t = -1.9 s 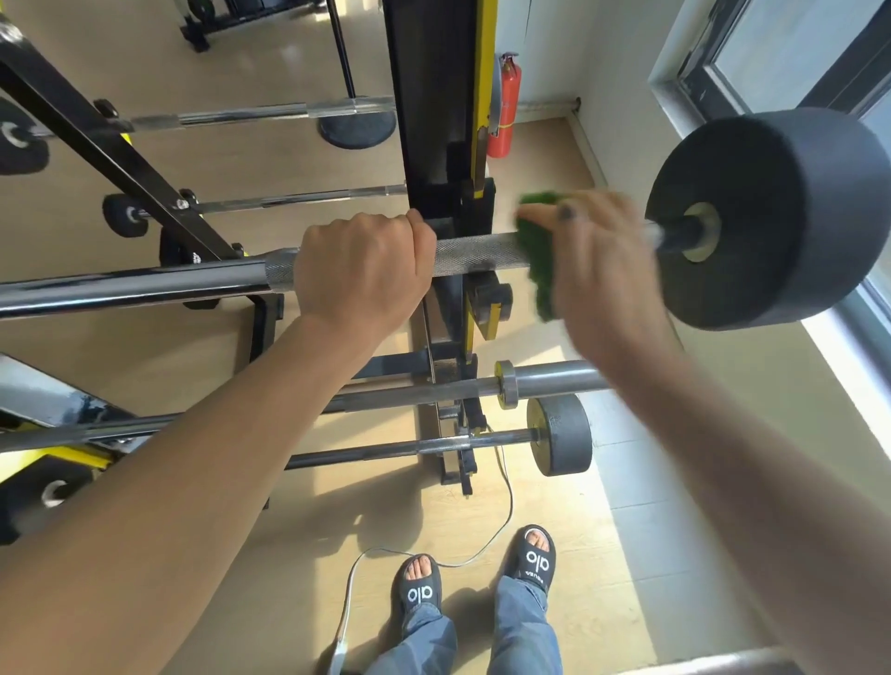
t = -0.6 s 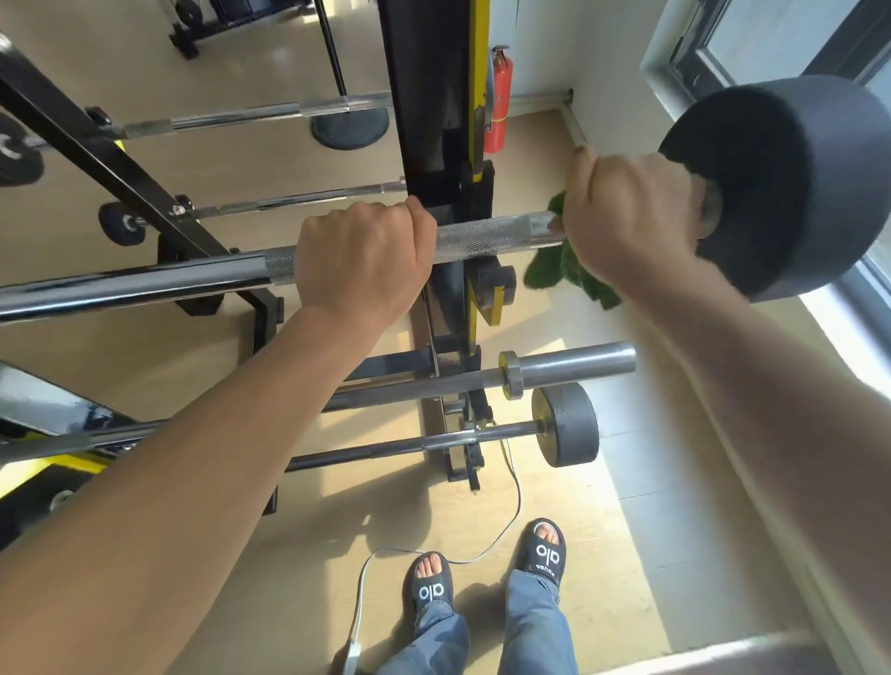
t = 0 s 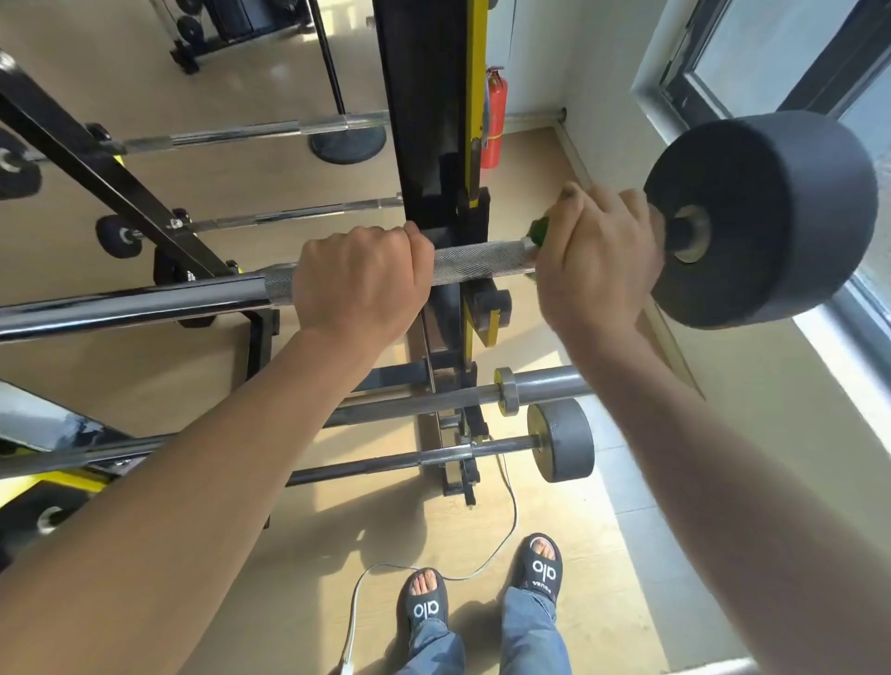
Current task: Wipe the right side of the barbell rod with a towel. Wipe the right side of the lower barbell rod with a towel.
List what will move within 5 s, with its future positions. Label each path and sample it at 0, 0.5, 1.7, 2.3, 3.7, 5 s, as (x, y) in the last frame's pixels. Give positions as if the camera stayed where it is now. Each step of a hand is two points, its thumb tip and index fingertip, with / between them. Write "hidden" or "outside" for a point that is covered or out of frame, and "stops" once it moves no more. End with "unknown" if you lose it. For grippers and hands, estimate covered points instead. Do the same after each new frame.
green towel: (539, 231) (591, 267) (525, 278) (581, 349) hidden (583, 384)
left hand: (408, 218)/(383, 273) (406, 219)/(379, 272) (415, 218)/(383, 268) (446, 422)/(442, 407) (519, 419)/(512, 367) (502, 407)/(507, 352)
right hand: (581, 192)/(566, 233) (638, 182)/(619, 227) (537, 203)/(543, 233) (667, 315)/(613, 347) (530, 351)/(530, 377) (606, 344)/(604, 363)

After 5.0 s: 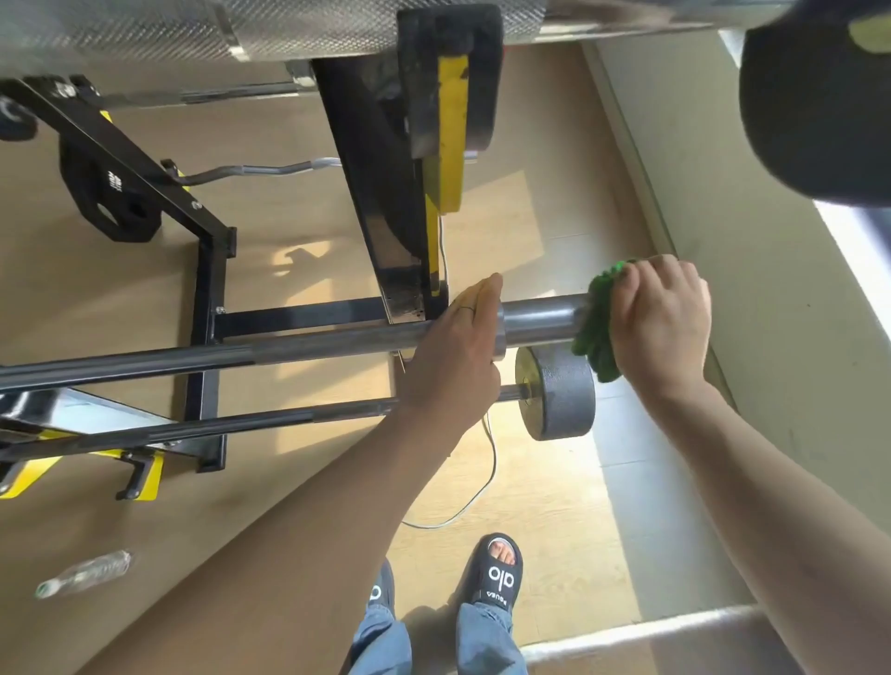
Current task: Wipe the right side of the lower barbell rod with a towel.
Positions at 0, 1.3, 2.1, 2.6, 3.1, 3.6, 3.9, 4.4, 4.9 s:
green towel: (600, 323) (433, 303) (446, 303) (430, 323) (396, 372) (389, 349) (386, 352) (393, 334) (404, 338)
left hand: (484, 350)/(495, 271) (321, 304)/(324, 333) (337, 308)/(312, 356) (316, 325)/(308, 344) (328, 310)/(309, 349) (318, 305)/(310, 351) (313, 310)/(306, 347) (315, 305)/(305, 354) (331, 318)/(309, 349)
right hand: (643, 264)/(634, 293) (428, 324)/(456, 280) (420, 359)/(420, 353) (427, 342)/(444, 303) (421, 347)/(430, 319) (394, 347)/(408, 325) (396, 335)/(409, 300) (373, 374)/(392, 332) (416, 328)/(444, 305)

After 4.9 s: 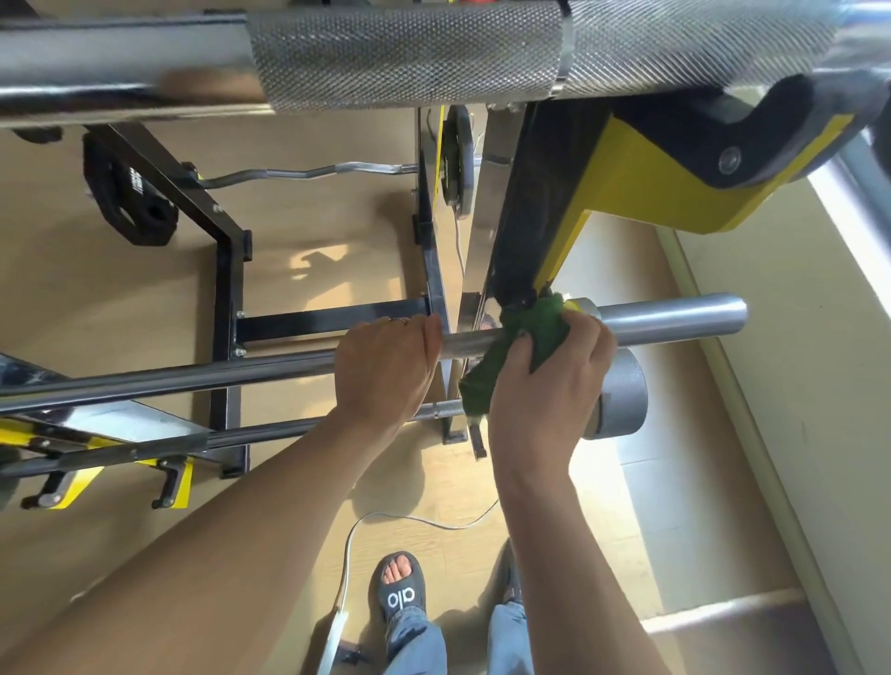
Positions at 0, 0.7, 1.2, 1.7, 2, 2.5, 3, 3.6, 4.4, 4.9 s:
green towel: (518, 342) (521, 344) (461, 349) (520, 340) (463, 360) (491, 337) (467, 337) (372, 355) (468, 340) (439, 345)
left hand: (435, 324)/(408, 354) (433, 318)/(410, 355) (433, 335)/(415, 359) (410, 346)/(400, 360) (423, 326)/(414, 337) (297, 297)/(295, 329) (287, 303)/(287, 340) stops
right hand: (533, 334)/(557, 311) (545, 347)/(544, 327) (442, 375)/(432, 342) (501, 352)/(502, 335) (466, 372)/(462, 336) (474, 344)/(476, 331) (461, 336)/(465, 334) (365, 364)/(364, 354) (485, 340)/(485, 336) (449, 341)/(447, 341)

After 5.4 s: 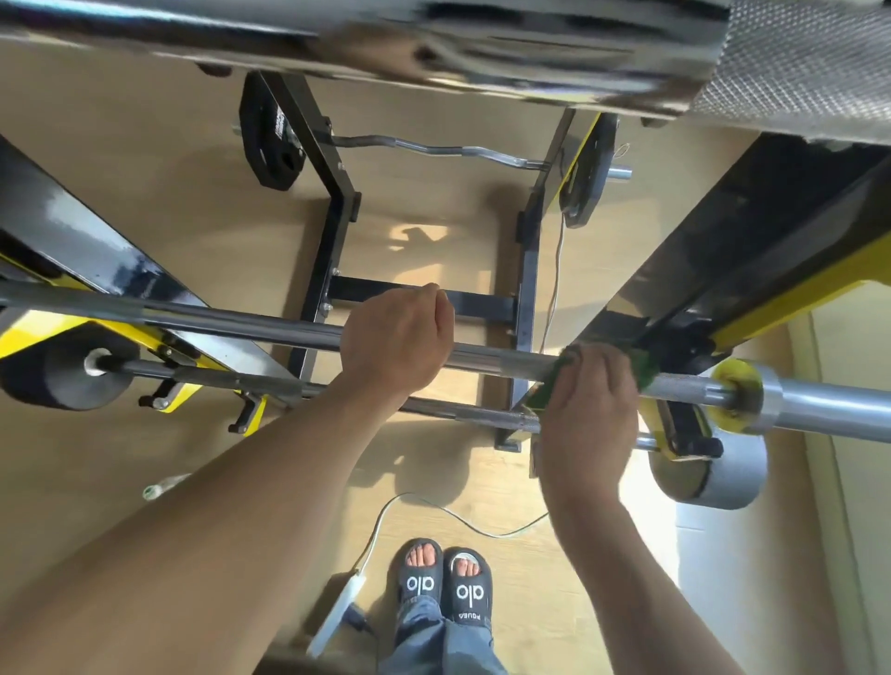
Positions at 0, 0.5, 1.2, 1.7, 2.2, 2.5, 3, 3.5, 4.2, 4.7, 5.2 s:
green towel: (588, 367) (591, 366) (432, 393) (424, 382) (434, 376) (291, 353) (282, 359) (392, 370) (375, 370) (322, 356) (142, 334)
left hand: (434, 289)/(423, 324) (433, 286)/(420, 323) (430, 286)/(422, 317) (401, 259)/(406, 289) (267, 259)/(252, 306) (249, 258)/(249, 310) (254, 262)/(250, 308) (252, 259)/(250, 308) (249, 262)/(245, 311) (126, 239)/(142, 277) (70, 258)/(80, 311)
right hand: (580, 364)/(579, 361) (582, 365)/(580, 361) (471, 353)/(468, 359) (465, 351)/(456, 360) (459, 317)/(464, 361) (303, 315)/(317, 330) (299, 294)/(312, 319) (416, 307)/(427, 349) (392, 303)/(405, 341) (342, 298)/(356, 333) (156, 275)/(173, 303)

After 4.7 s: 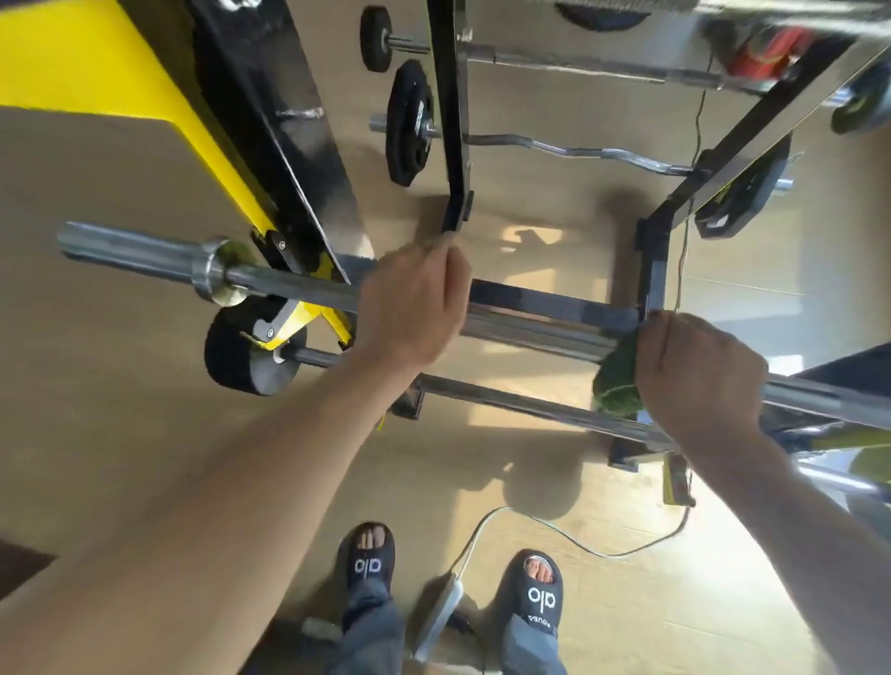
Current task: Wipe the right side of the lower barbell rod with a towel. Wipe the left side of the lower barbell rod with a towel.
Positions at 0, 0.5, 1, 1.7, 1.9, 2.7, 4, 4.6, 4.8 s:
green towel: (618, 376) (431, 337) (451, 338) (397, 323) (596, 364) (621, 368) (384, 324) (375, 327) (309, 302)
left hand: (452, 242)/(450, 281) (373, 256)/(356, 308) (368, 259)/(355, 305) (370, 264)/(356, 304) (366, 257)/(354, 303) (367, 259)/(352, 304) (228, 222)/(238, 257) (234, 224)/(243, 260) (227, 220)/(234, 260)
right hand: (663, 317)/(662, 354) (454, 278)/(463, 308) (487, 298)/(482, 329) (420, 287)/(430, 311) (630, 331)/(630, 353) (648, 326)/(656, 346) (411, 274)/(420, 306) (354, 259)/(364, 283) (336, 260)/(346, 299)

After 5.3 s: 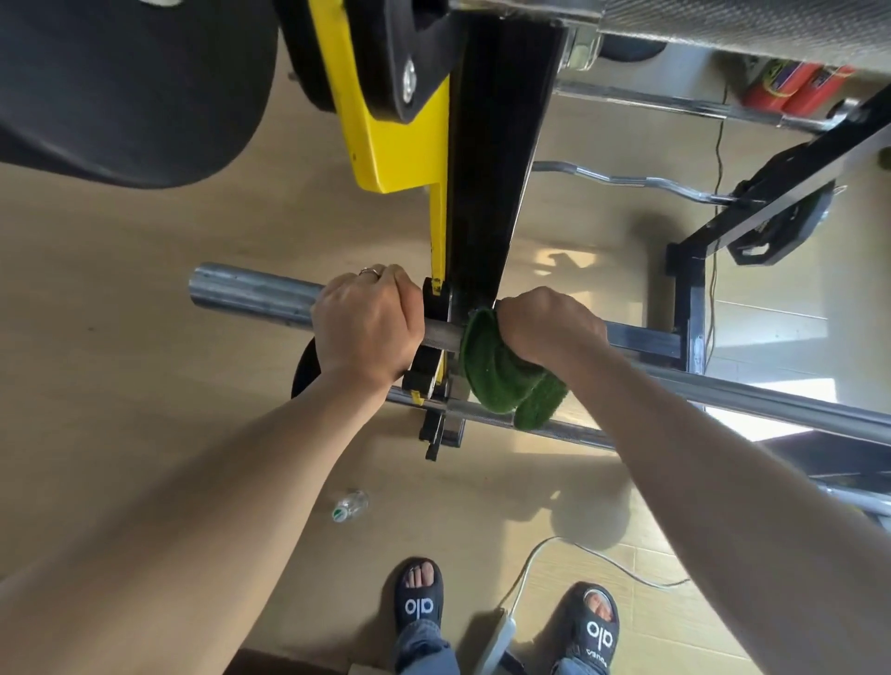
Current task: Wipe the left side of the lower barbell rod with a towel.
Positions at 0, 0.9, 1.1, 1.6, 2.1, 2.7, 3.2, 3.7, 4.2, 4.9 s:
green towel: (507, 373) (464, 335) (482, 359) (487, 363) (495, 365) (502, 365) (487, 368) (489, 369) (509, 372) (516, 373)
right hand: (516, 302)/(517, 330) (461, 351)/(465, 322) (508, 371)/(506, 329) (515, 387)/(482, 341) (533, 397)/(487, 349) (533, 398)/(491, 348) (509, 389)/(470, 341) (511, 378)/(476, 333) (540, 385)/(492, 339) (543, 377)/(493, 339)

